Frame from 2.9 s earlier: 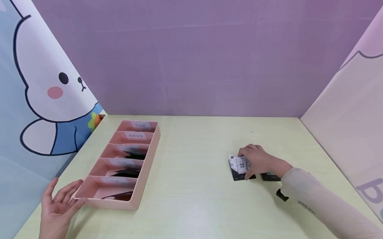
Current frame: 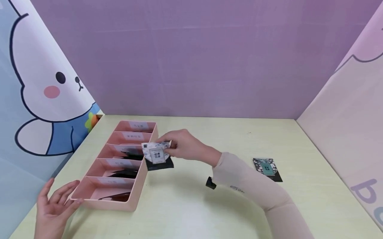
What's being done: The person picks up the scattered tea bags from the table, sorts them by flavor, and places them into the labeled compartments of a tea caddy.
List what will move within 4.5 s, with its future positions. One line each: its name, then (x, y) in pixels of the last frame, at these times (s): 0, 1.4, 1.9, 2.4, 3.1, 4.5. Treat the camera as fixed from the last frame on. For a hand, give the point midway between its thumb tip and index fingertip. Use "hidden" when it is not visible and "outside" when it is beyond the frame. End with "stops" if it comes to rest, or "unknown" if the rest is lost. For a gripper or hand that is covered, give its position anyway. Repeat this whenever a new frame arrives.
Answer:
white and black tea bag: (157, 156) (95, 186) (95, 196) (94, 195) (108, 193) (108, 193)
right hand: (158, 148) (95, 180) (99, 198) (102, 200) (115, 198) (205, 169)

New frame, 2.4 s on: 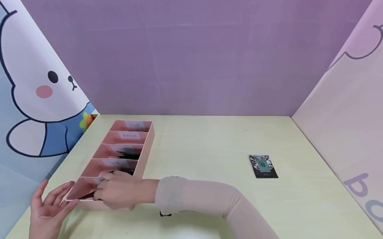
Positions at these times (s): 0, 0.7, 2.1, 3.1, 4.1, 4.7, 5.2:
white and black tea bag: (90, 196) (104, 194) stops
green and black tea bag: (263, 166) (263, 166) (263, 166) (263, 166) (263, 166) (254, 160) (241, 150)
right hand: (98, 200) (112, 198) (202, 168) (255, 162) (261, 160) (255, 153) (244, 143)

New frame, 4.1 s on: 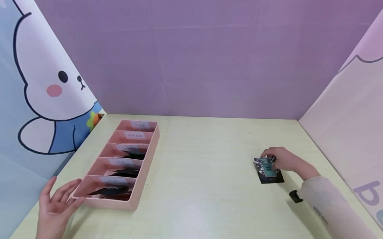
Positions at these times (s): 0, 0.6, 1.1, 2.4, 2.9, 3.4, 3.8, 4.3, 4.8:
green and black tea bag: (269, 169) (259, 164) (246, 153) (189, 133) (162, 128) (143, 126) (141, 133) (135, 142) (132, 144)
right hand: (266, 164) (260, 156) (249, 145) (191, 125) (165, 121) (147, 119) (142, 129) (138, 142) (138, 146)

